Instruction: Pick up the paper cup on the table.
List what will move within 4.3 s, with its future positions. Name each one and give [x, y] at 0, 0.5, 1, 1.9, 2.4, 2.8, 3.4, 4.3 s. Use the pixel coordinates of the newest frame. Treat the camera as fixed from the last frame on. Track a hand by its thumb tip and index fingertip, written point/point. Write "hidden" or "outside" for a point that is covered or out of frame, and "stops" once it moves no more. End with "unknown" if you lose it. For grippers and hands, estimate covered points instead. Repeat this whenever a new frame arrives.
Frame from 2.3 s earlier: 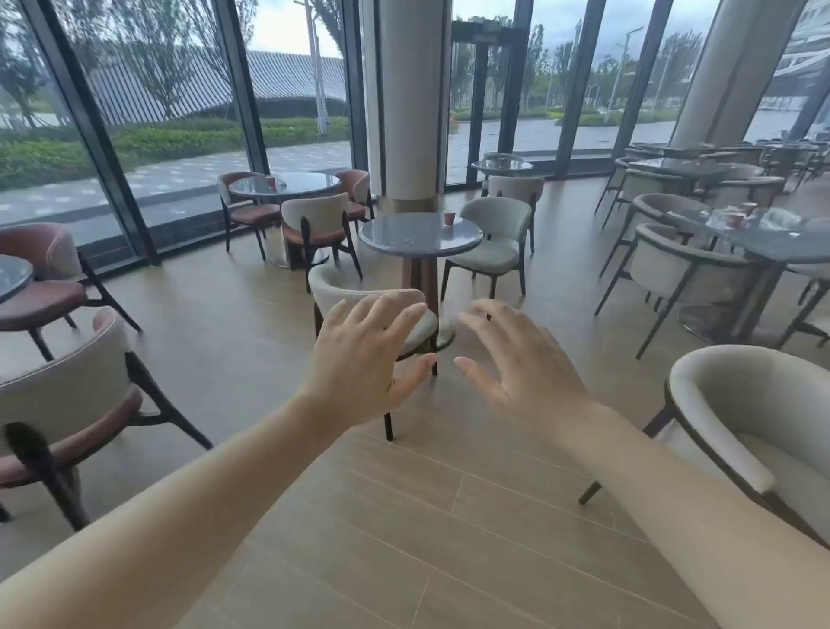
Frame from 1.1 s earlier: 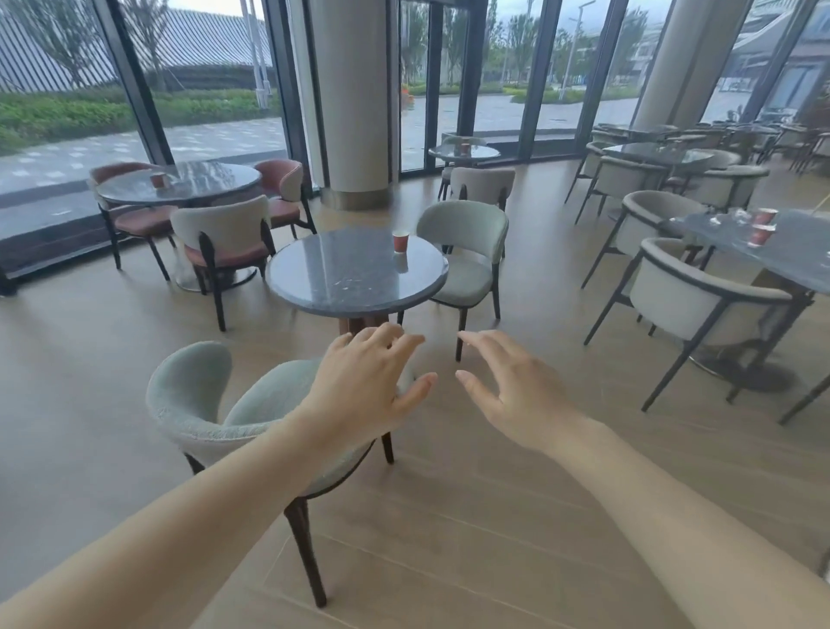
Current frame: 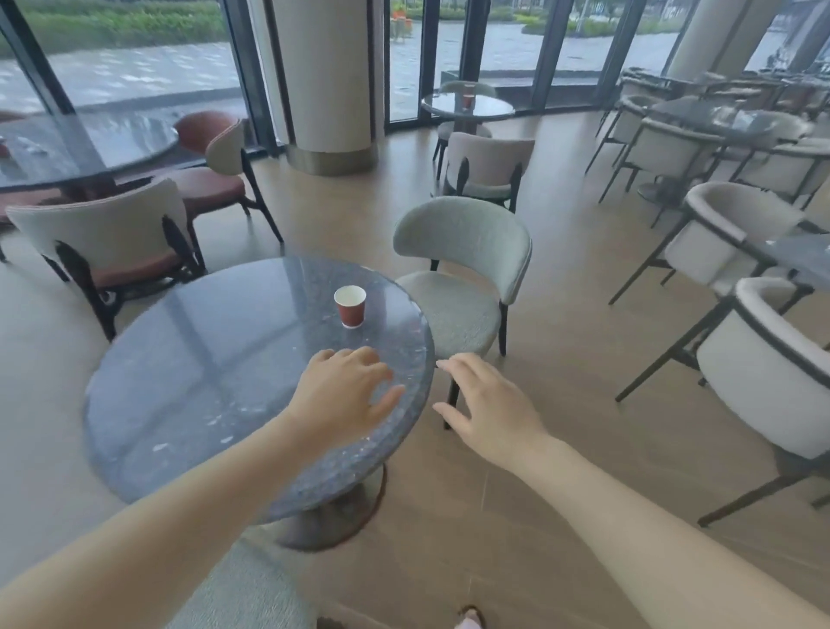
red paper cup: [350, 306] [350, 306] [349, 305] [287, 319] [97, 608] outside hidden hidden
left hand: [400, 385]/[390, 382] [368, 292]/[365, 290] [347, 303]/[344, 298] [292, 324]/[290, 324] outside outside unknown
right hand: [435, 400]/[437, 358] [387, 301]/[382, 287] [364, 297]/[355, 290] [313, 320]/[311, 312] [137, 609]/[116, 614] outside unknown

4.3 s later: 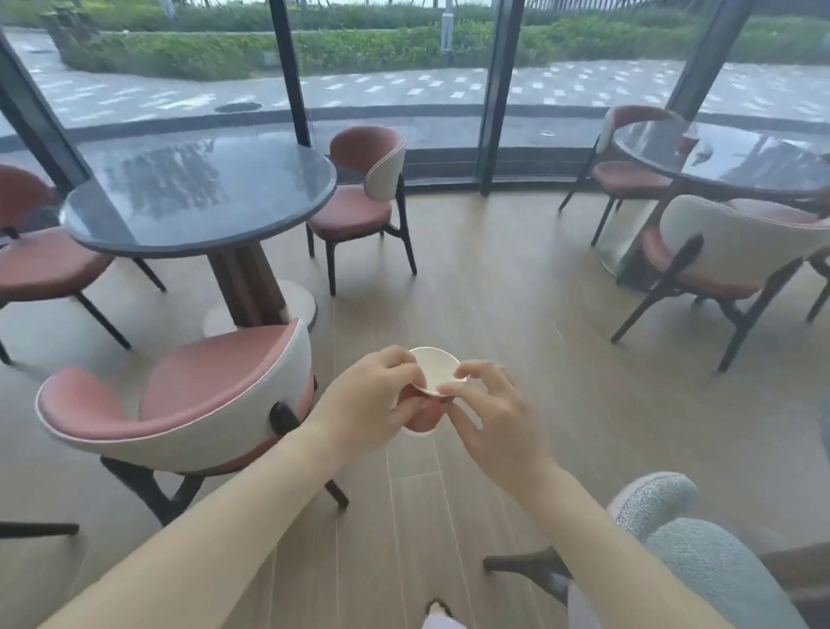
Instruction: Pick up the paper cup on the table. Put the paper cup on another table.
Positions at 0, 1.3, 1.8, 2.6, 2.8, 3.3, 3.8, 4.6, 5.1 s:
red paper cup: [429, 386] [539, 123] [613, 104] [672, 92] [690, 95] [703, 116] [699, 127] stops
crumpled white tissue: hidden hidden [707, 152] [707, 152] [707, 152] [707, 152] [707, 152] [711, 140] [699, 127]
left hand: [426, 398]/[419, 389] [533, 127]/[536, 128] [607, 108]/[611, 109] [666, 96]/[667, 99] [682, 101]/[683, 102] [696, 119]/[698, 122] [690, 129]/[693, 133] [693, 135]/[701, 127] [692, 128]/[700, 123]
right hand: [449, 404]/[445, 390] [545, 135]/[545, 131] [616, 114]/[617, 112] [672, 104]/[671, 101] [691, 106]/[690, 104] [702, 125]/[702, 123] [705, 134]/[699, 133] [709, 141]/[705, 139] [697, 128]/[706, 121]

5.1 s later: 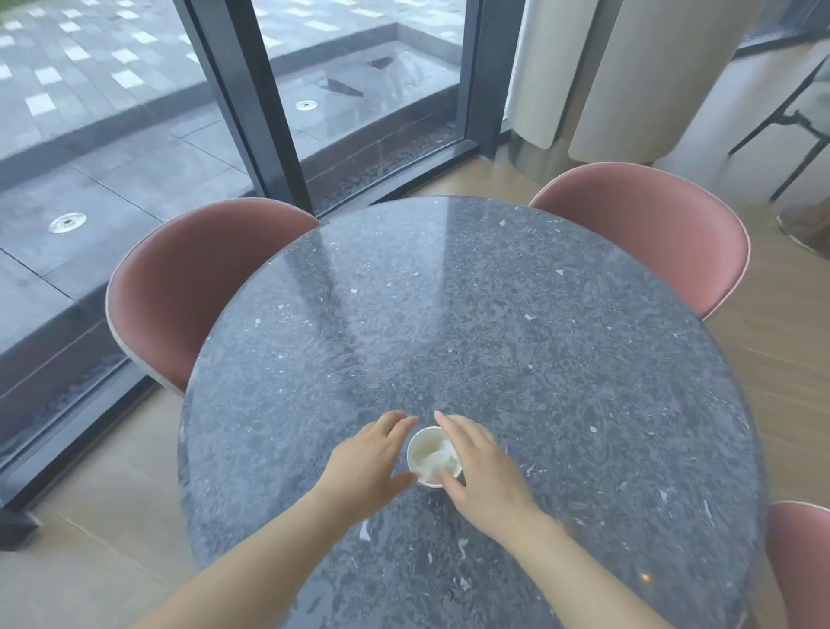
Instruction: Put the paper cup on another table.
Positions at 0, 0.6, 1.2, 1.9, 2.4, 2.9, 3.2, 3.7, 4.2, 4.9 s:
red paper cup: [434, 457] [438, 452] [553, 493] hidden hidden hidden hidden outside outside outside
red paper cup: hidden [433, 474] [526, 512] hidden hidden hidden hidden outside outside outside
crumpled white tissue: [440, 462] [444, 450] [567, 494] hidden hidden hidden hidden outside outside outside
left hand: [421, 470]/[418, 413] [398, 464]/[412, 437] [525, 500]/[534, 477] unknown
right hand: [436, 464]/[436, 411] [444, 468]/[440, 458] [553, 530]/[555, 510] unknown

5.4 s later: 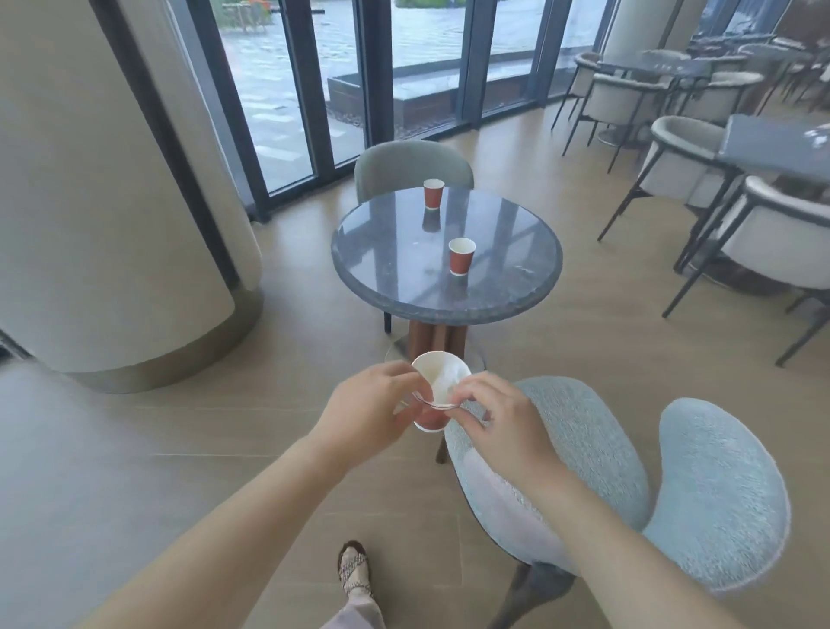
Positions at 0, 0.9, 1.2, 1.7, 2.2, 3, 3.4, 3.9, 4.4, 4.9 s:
red paper cup: [438, 384] [429, 211] [459, 214] [454, 238] [429, 216] [429, 173] [426, 184] [436, 174] [463, 195] [480, 350]
red paper cup: [433, 415] [420, 222] [451, 224] hidden hidden [425, 180] [427, 180] [430, 179] [455, 200] [467, 351]
crumpled white tissue: [446, 381] [433, 211] [461, 215] [456, 239] [431, 217] [431, 173] [428, 184] [439, 174] [466, 195] [484, 351]
red paper cup: [462, 255] [462, 255] [462, 255] [462, 255] [425, 232] [426, 189] [429, 190] [432, 191] [458, 215] [473, 370]
red paper cup: [433, 195] [433, 195] [433, 195] [433, 195] [433, 195] [433, 195] [421, 200] [428, 193] [450, 218] [459, 366]
left hand: [425, 404]/[429, 400] [409, 226]/[423, 199] [435, 223]/[451, 207] [430, 240]/[448, 234] [407, 221]/[423, 216] [408, 184]/[414, 165] [412, 186]/[420, 169] [431, 183]/[441, 163] [452, 207]/[474, 187] [453, 364]/[509, 338]
right hand: [447, 408]/[455, 405] [432, 230]/[433, 225] [459, 231]/[461, 225] [455, 250]/[457, 248] [431, 223]/[431, 223] [431, 179]/[430, 180] [424, 188]/[425, 190] [431, 182]/[433, 180] [453, 205]/[460, 201] [460, 365]/[473, 360]

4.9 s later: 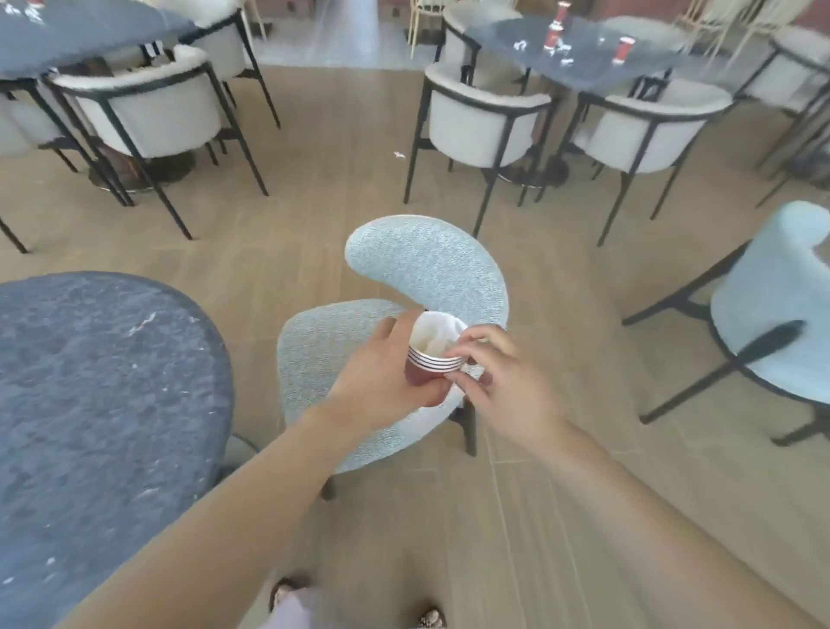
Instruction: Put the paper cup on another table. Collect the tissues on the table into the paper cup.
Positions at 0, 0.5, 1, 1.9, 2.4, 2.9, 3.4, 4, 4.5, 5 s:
red paper cup: [436, 345] [634, 298] [699, 189] [685, 77] [649, 38] [624, 19] [603, 18] [585, 24] stops
red paper cup: [432, 363] [626, 313] [691, 202] [681, 86] [646, 46] [623, 26] hidden hidden hidden hidden
crumpled white tissue: [441, 340] [639, 294] [703, 187] [686, 75] [650, 38] [625, 18] [604, 18] [586, 24] stops
red paper cup: [431, 368] [634, 311] [701, 194] [689, 77] [651, 38] [628, 18] hidden hidden hidden hidden
red paper cup: [428, 383] [608, 335] [672, 229] [666, 112] [633, 72] [612, 50] [591, 47] [574, 55] stops
left hand: [452, 381]/[429, 308] [630, 320]/[628, 284] [688, 207]/[684, 199] [677, 88]/[674, 85] [639, 50]/[641, 46] [617, 27]/[622, 22] [590, 22]/[596, 15] [564, 39]/[565, 39] [553, 55]/[556, 58] [547, 49]/[547, 51]
right hand: [451, 372]/[447, 356] [641, 322]/[642, 310] [702, 208]/[707, 195] [690, 87]/[692, 81] [652, 48]/[654, 43] [628, 31]/[628, 26] [604, 27]/[606, 25] [585, 34]/[587, 33] [585, 32]/[584, 28] [563, 53]/[558, 56]

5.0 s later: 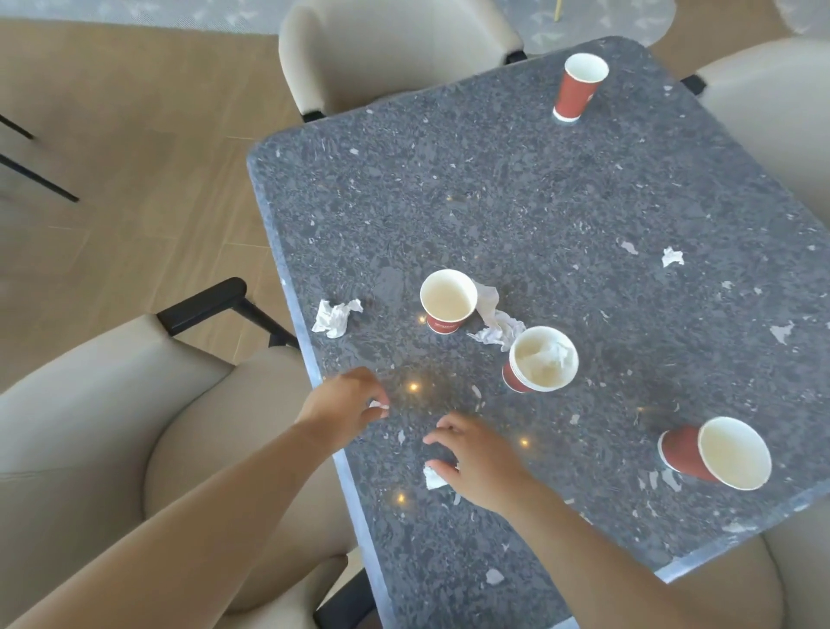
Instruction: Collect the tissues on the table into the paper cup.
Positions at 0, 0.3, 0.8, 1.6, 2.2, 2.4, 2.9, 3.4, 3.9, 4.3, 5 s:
red paper cup: [542, 359] [542, 359] [542, 359] [542, 359] [542, 359] [542, 359] [542, 359] [542, 359] [542, 359] [567, 349] [594, 360]
crumpled white tissue: [549, 358] [549, 358] [549, 358] [549, 358] [549, 358] [549, 358] [549, 358] [549, 358] [549, 358] [571, 346] [599, 355]
red paper cup: [516, 377] [516, 377] [516, 377] hidden hidden hidden hidden hidden hidden [549, 370] [579, 382]
red paper cup: [447, 301] [447, 301] [447, 301] [456, 307] [453, 304] [452, 301] [446, 302] [451, 302] [464, 298] [485, 337] [560, 275]
small white tissue scrap: [377, 406] [372, 382] [355, 342] hidden hidden hidden hidden hidden hidden hidden hidden
folded white tissue: [437, 476] [437, 443] [411, 338] [521, 276] [486, 296] [496, 296] [468, 249] hidden hidden hidden hidden
crumpled white tissue: [336, 316] [336, 316] [360, 320] [463, 288] [452, 290] [452, 289] [442, 283] [451, 288] [469, 286] [493, 326] [573, 264]
long crumpled white tissue: [495, 323] [495, 323] [495, 323] [495, 323] [491, 326] [498, 321] [460, 269] [458, 285] [476, 285] [499, 324] [585, 262]
left hand: [384, 408]/[385, 405] [380, 382]/[383, 381] [345, 340]/[358, 340] [467, 295]/[476, 255] [451, 303]/[455, 269] [451, 298]/[453, 265] [440, 296]/[435, 245] [434, 317]/[443, 282] [453, 309]/[459, 303] [477, 347]/[486, 342] [544, 307]/[561, 297]
right hand: [427, 456]/[424, 434] [428, 437]/[438, 435] [411, 329]/[415, 334] [510, 273]/[513, 270] [495, 326]/[483, 302] [504, 303]/[494, 300] [464, 267]/[466, 251] [472, 308]/[451, 296] [533, 352]/[541, 318] [541, 370]/[563, 305] [567, 350]/[610, 284]

